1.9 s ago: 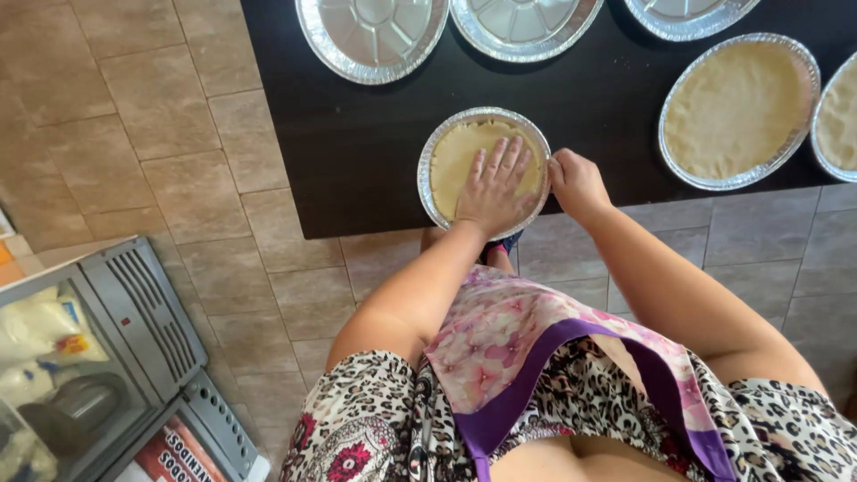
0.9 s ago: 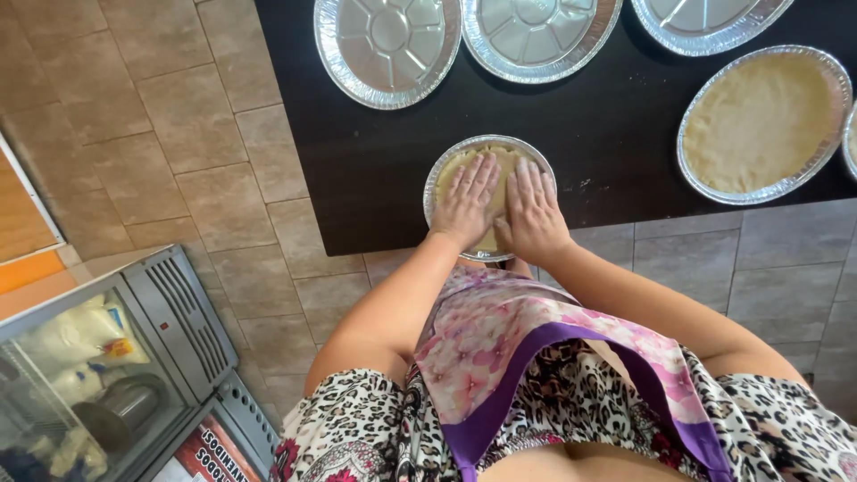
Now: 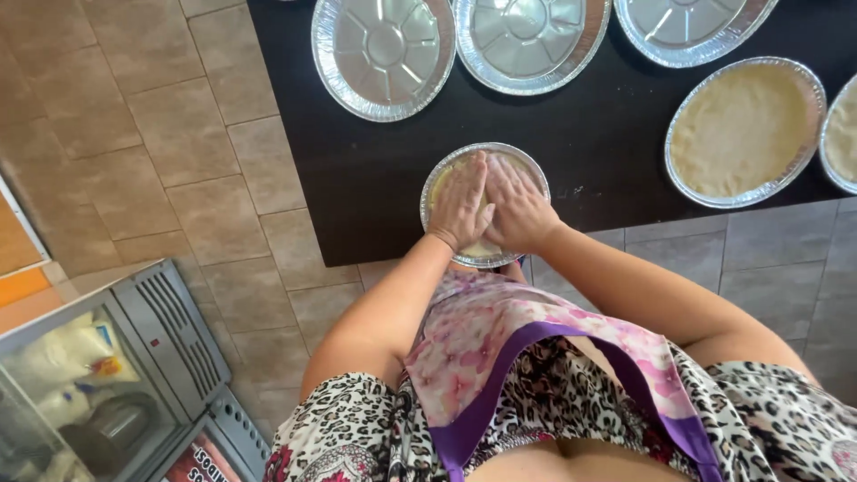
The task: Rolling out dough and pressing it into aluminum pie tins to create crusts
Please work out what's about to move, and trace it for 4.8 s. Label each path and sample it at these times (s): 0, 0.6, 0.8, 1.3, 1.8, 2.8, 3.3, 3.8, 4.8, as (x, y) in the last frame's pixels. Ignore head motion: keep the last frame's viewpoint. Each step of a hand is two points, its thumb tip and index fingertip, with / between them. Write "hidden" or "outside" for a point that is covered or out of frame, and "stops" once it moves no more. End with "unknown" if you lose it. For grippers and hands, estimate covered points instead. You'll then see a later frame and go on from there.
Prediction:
foil pie tin lined with dough: (485, 205) (480, 201) (479, 201) (476, 199) (476, 205) (473, 193) (476, 188) (481, 190) (485, 185)
left hand: (495, 206)/(488, 166) (494, 209)/(458, 166) (493, 212)/(461, 160) (492, 213)/(472, 158) (491, 214)/(476, 158) (482, 201)/(457, 158) (493, 216)/(465, 157) (499, 212)/(482, 154) (496, 203)/(487, 142)
right hand: (482, 238)/(483, 174) (460, 239)/(458, 182) (459, 242)/(460, 180) (471, 233)/(469, 172) (468, 226)/(471, 164) (480, 225)/(477, 175) (460, 237)/(467, 173) (468, 234)/(472, 173) (484, 206)/(484, 149)

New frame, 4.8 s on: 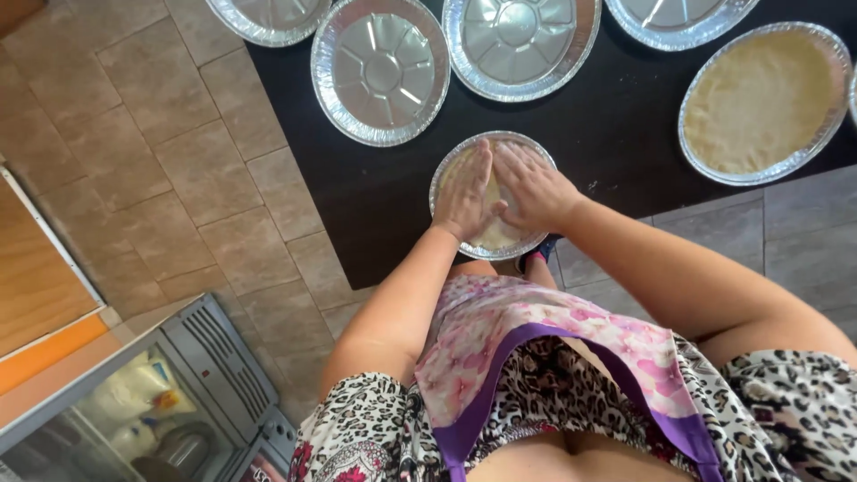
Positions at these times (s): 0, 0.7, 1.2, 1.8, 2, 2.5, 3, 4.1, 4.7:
foil pie tin lined with dough: (493, 195) (492, 191) (495, 193) (513, 216) (506, 213) (505, 205) (504, 209) (516, 222) (515, 209)
left hand: (506, 212)/(488, 154) (532, 220)/(521, 167) (541, 213)/(529, 166) (539, 233)/(543, 183) (528, 233)/(533, 185) (510, 219)/(505, 172) (510, 221)/(507, 172) (487, 249)/(471, 229) (506, 238)/(492, 213)
right hand: (495, 216)/(487, 160) (552, 166)/(548, 168) (556, 174)/(554, 180) (549, 226)/(552, 231) (533, 210)/(534, 189) (509, 247)/(509, 175) (507, 225)/(504, 164) (619, 204)/(622, 178) (573, 226)/(569, 207)

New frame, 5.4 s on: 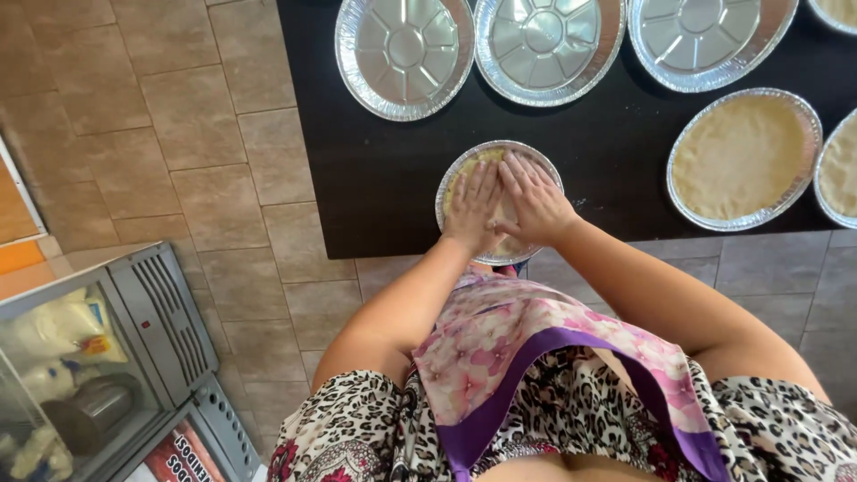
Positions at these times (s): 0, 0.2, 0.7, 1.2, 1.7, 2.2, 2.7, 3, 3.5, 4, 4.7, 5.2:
foil pie tin lined with dough: (499, 202) (487, 197) (484, 209) (483, 203) (478, 192) (466, 195) (465, 195) (467, 194) (466, 187) (472, 187) (497, 191) (497, 197)
left hand: (504, 228)/(500, 177) (494, 229)/(500, 173) (492, 211)/(488, 162) (485, 203)/(479, 159) (499, 212)/(475, 166) (480, 209)/(462, 158) (475, 204)/(462, 157) (471, 206)/(463, 157) (495, 205)/(481, 154) (519, 210)/(522, 171) (510, 204)/(508, 164) (503, 217)/(486, 163)
right hand: (486, 233)/(499, 163) (489, 218)/(499, 160) (492, 228)/(488, 167) (481, 224)/(474, 164) (488, 218)/(487, 160) (480, 220)/(479, 161) (470, 208)/(465, 155) (466, 204)/(456, 153) (526, 174)/(525, 173) (531, 168)/(532, 173) (519, 212)/(517, 199) (485, 228)/(484, 171)

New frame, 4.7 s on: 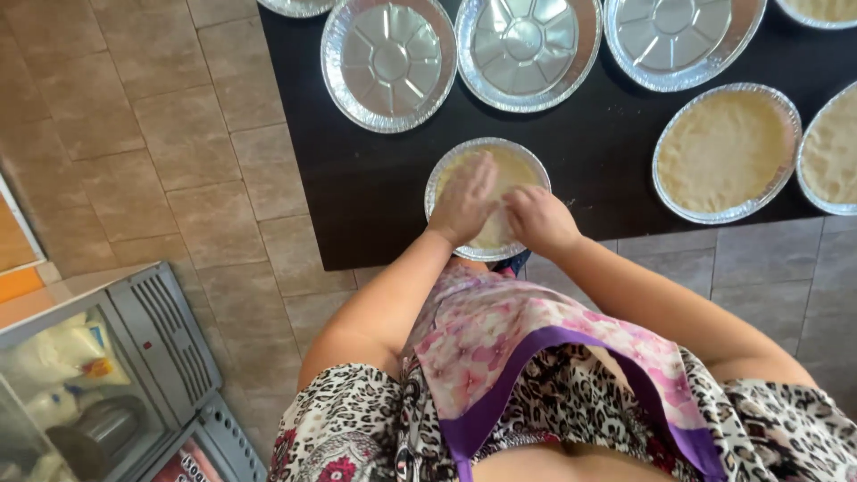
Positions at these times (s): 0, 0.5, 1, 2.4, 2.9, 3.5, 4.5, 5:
foil pie tin lined with dough: (487, 198) (487, 205) (489, 205) (485, 201) (484, 205) (490, 202) (593, 176) (593, 176)
empty foil pie tin: (388, 60) (388, 60) (388, 60) (388, 60) (388, 60) (388, 60) (449, 174) (454, 191)
left hand: (502, 210)/(497, 171) (496, 223)/(475, 171) (498, 215)/(480, 165) (501, 220)/(481, 164) (513, 217)/(503, 165) (541, 228)/(544, 192) (476, 231)/(485, 220) (484, 271)/(491, 253)
right hand: (511, 217)/(508, 205) (478, 234)/(474, 179) (491, 218)/(491, 166) (473, 246)/(475, 181) (541, 188)/(540, 180) (548, 183)/(547, 186) (651, 263)/(644, 257) (662, 336)/(657, 328)

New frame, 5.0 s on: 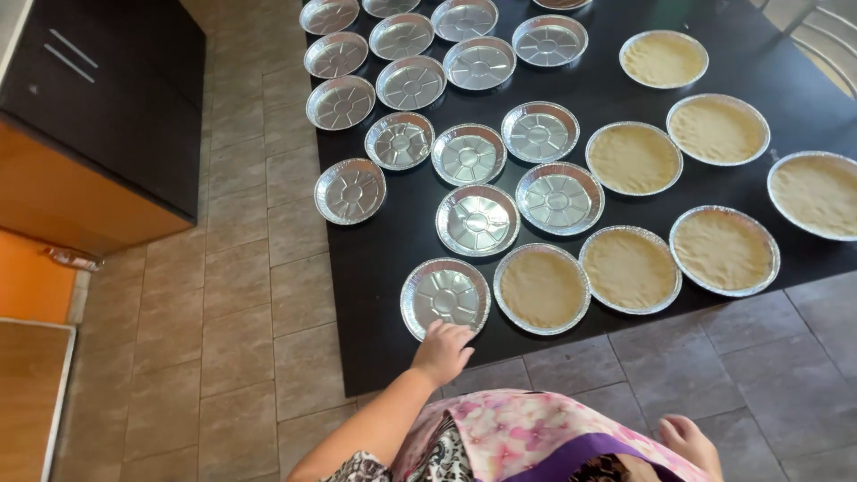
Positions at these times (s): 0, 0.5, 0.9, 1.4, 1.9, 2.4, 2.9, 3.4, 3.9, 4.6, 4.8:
left hand: (472, 350)/(475, 334) (533, 415)/(547, 407) outside outside outside outside outside outside outside outside outside
right hand: (660, 423)/(658, 423) outside outside outside outside unknown

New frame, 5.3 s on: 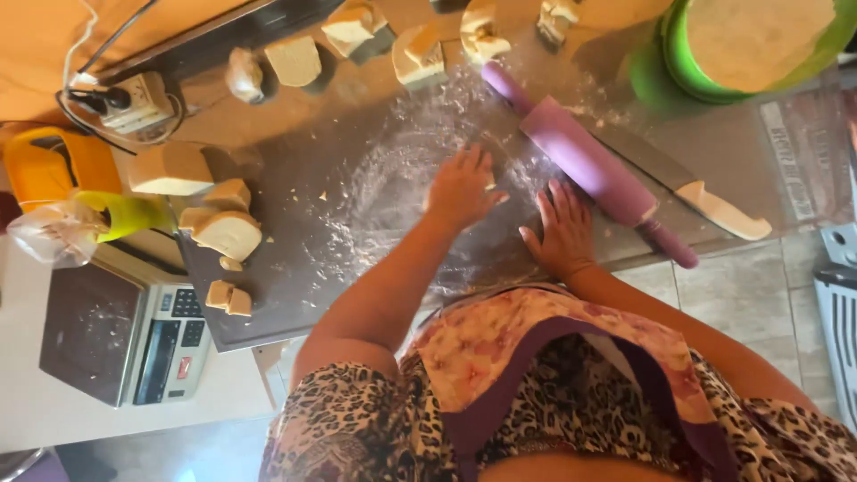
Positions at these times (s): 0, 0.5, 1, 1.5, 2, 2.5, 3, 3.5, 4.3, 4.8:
block of dough: (471, 181) (440, 160) (449, 169) (424, 198) (411, 163) (431, 161) (432, 181) (436, 204) (416, 187) (407, 160)
left hand: (504, 197)/(489, 159) (476, 176)/(450, 150) (471, 179)/(464, 177) (460, 200)/(446, 176) (451, 168)/(414, 133) (444, 156)/(444, 154) (455, 176)/(447, 170) (466, 197)/(459, 195) (456, 194)/(430, 176) (427, 119)/(376, 88)

